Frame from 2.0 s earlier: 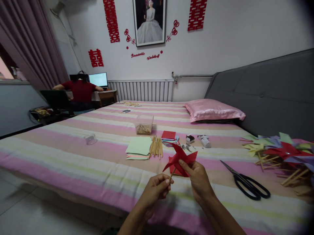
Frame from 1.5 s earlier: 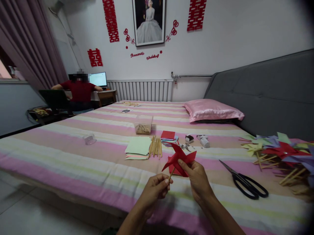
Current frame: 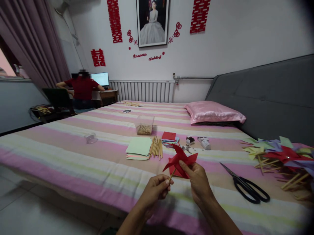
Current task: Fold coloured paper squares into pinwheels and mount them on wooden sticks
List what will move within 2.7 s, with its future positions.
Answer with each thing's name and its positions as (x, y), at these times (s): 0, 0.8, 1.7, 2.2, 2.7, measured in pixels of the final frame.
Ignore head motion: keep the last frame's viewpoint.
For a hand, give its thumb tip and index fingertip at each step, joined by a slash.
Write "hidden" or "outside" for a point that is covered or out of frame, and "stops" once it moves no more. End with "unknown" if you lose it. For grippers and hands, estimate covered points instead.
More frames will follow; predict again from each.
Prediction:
red paper pinwheel on wooden stick: (180, 159) (183, 159) (189, 156) (160, 135) (161, 152)
left hand: (172, 180)/(173, 184) (171, 179)/(173, 183) (171, 182)/(172, 186) (157, 163)/(158, 165) (166, 180)/(164, 185)
right hand: (179, 160)/(179, 162) (181, 159)/(182, 160) (187, 157)/(188, 157) (183, 159)/(185, 155) (164, 179)/(166, 178)

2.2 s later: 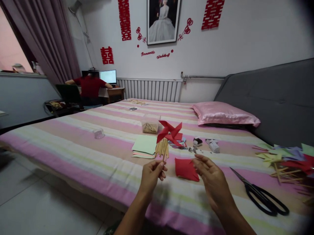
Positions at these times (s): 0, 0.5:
red paper pinwheel on wooden stick: (170, 133) (169, 151)
left hand: (166, 162)/(167, 164) (174, 180)/(172, 185)
right hand: (194, 160)/(195, 156) (173, 179)/(174, 179)

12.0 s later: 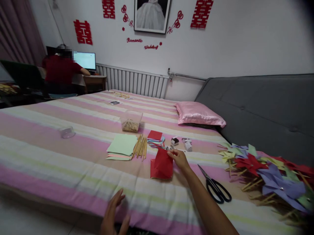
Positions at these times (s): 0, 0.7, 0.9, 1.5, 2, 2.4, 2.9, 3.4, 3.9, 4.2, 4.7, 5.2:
red paper square with diagonal cuts: (163, 162) (161, 160) (161, 162) (161, 164) (162, 164) (162, 165) (163, 164) (160, 165) (160, 168) (161, 168) (147, 164) (157, 166)
thin stack of cut red paper squares: (158, 172) (163, 172) (162, 172) (161, 173) (163, 172) (164, 173) (164, 172) (164, 168) (165, 164) (168, 158) (163, 166) (170, 170)
left hand: (126, 211)/(121, 191) (158, 157)/(157, 155) (159, 158)/(156, 156) (158, 159)/(157, 157) (158, 160)/(156, 156) (159, 160)/(157, 157) (159, 159)/(158, 160) (160, 159)/(154, 165) (160, 158)/(155, 166) (159, 158)/(153, 165) (146, 157)/(144, 156) (155, 158)/(153, 157)
right hand: (168, 151)/(166, 154) (166, 157)/(163, 152) (164, 168)/(162, 162) (166, 172)/(160, 162) (172, 170)/(167, 160) (172, 171)/(167, 162) (174, 166)/(169, 164) (159, 175)/(161, 161) (166, 164)/(163, 163) (171, 157)/(168, 154) (167, 163)/(162, 159) (164, 162)/(160, 156)

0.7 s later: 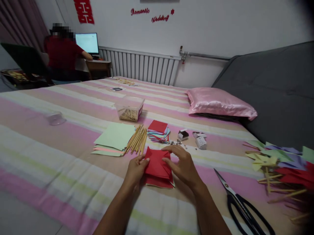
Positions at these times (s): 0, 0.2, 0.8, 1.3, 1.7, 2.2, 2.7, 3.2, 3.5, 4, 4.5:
red paper square with diagonal cuts: (158, 163) (157, 166) (156, 168) (158, 169) (158, 170) (159, 170) (154, 171) (155, 174) (156, 175) (135, 168) (147, 174)
thin stack of cut red paper squares: (159, 179) (158, 179) (156, 180) (159, 181) (160, 181) (160, 182) (161, 175) (162, 169) (167, 161) (159, 173) (167, 188)
left hand: (153, 159)/(153, 154) (154, 160)/(152, 155) (153, 161)/(153, 156) (153, 163)/(152, 155) (154, 162)/(153, 156) (155, 162)/(153, 161) (155, 161)/(146, 169) (155, 161)/(148, 171) (153, 160)/(146, 169) (133, 158)/(132, 155) (146, 163)/(145, 159)
right hand: (164, 159)/(161, 151) (161, 176)/(157, 167) (163, 182)/(155, 166) (173, 180)/(165, 164) (173, 181)/(166, 166) (176, 175)/(168, 171) (152, 187)/(157, 166) (164, 169)/(159, 167) (173, 159)/(169, 155) (166, 168)/(159, 162) (159, 171)/(155, 159)

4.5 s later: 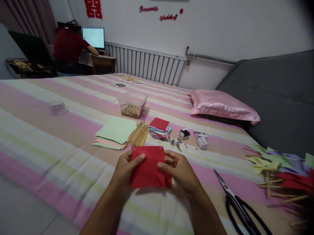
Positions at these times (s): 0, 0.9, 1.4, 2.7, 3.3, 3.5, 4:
red paper square with diagonal cuts: (148, 166) (151, 173) (155, 170) (157, 173) (156, 167) (153, 165) (146, 161)
left hand: (147, 155)/(146, 152) (153, 158)/(158, 163) (153, 158)/(158, 165) (158, 171)/(158, 166) (155, 165)/(154, 159) (152, 161)/(151, 157) (145, 156)/(145, 152)
right hand: (160, 164)/(156, 152) (164, 174)/(163, 176) (161, 168)/(166, 170) (165, 173)/(168, 175) (164, 159)/(166, 142) (168, 154)/(168, 142) (154, 175)/(147, 170)

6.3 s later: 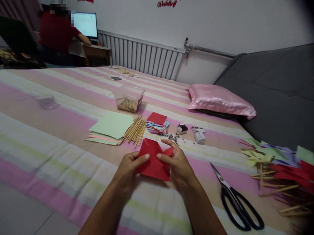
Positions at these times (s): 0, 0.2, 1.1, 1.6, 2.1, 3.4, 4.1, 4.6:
red paper square with diagonal cuts: (154, 160) (153, 164) (148, 160) (140, 155) (140, 153) (146, 155) (152, 163) (150, 167)
left hand: (150, 155)/(154, 153) (153, 160)/(156, 158) (148, 154)/(147, 153) (140, 151)/(139, 148) (142, 152)/(142, 151) (147, 151)/(146, 150) (150, 159)/(150, 160) (151, 164)/(148, 167)
right hand: (160, 154)/(163, 140) (158, 158)/(160, 142) (158, 150)/(163, 138) (147, 170)/(139, 162) (145, 156)/(145, 159) (149, 153)/(161, 142) (155, 161)/(158, 143) (150, 164)/(154, 142)

